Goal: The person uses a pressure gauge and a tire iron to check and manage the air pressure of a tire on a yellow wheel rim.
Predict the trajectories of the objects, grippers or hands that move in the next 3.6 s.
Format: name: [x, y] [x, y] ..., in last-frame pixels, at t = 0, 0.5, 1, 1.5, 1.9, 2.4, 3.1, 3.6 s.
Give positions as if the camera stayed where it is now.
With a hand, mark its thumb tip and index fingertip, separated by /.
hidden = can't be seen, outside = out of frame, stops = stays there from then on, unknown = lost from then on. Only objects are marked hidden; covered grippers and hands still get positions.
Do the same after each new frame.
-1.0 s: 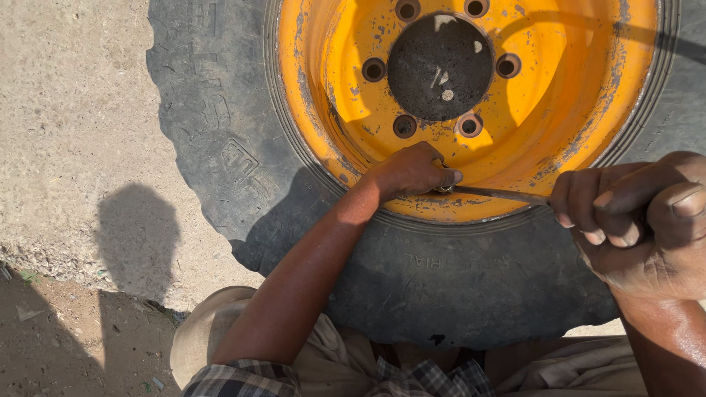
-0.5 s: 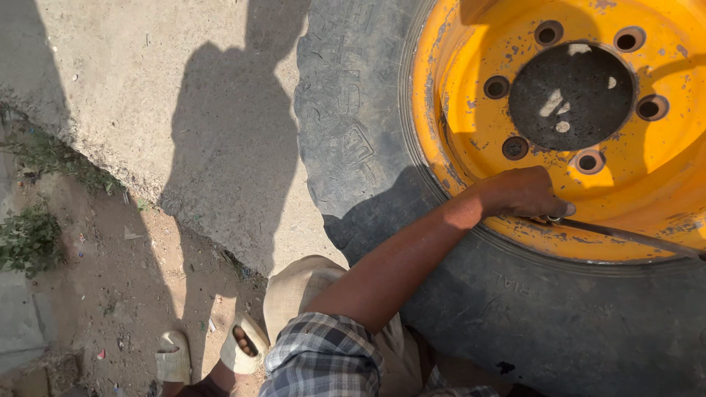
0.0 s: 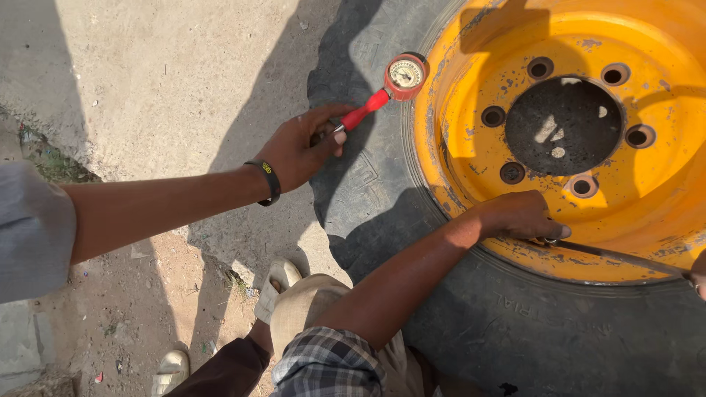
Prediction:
red dial tire pressure gauge: [378, 100] [378, 100] [378, 100] [443, 134] [472, 123] [518, 151] [552, 166] [552, 188]
long metal air inflator wand with hose: [667, 269] [646, 279] [646, 273] [685, 264] [679, 269] [660, 272] [654, 275] outside
left hand: [566, 235]/[537, 235] [558, 239]/[532, 239] [555, 234]/[529, 233] [446, 133]/[431, 116] [475, 138]/[462, 119] [561, 171]/[547, 166] [586, 187]/[586, 158] [598, 219]/[606, 201]
right hand: [683, 284]/[686, 296] [679, 290]/[686, 310] [689, 296]/[694, 287] outside outside outside/[697, 290] outside outside

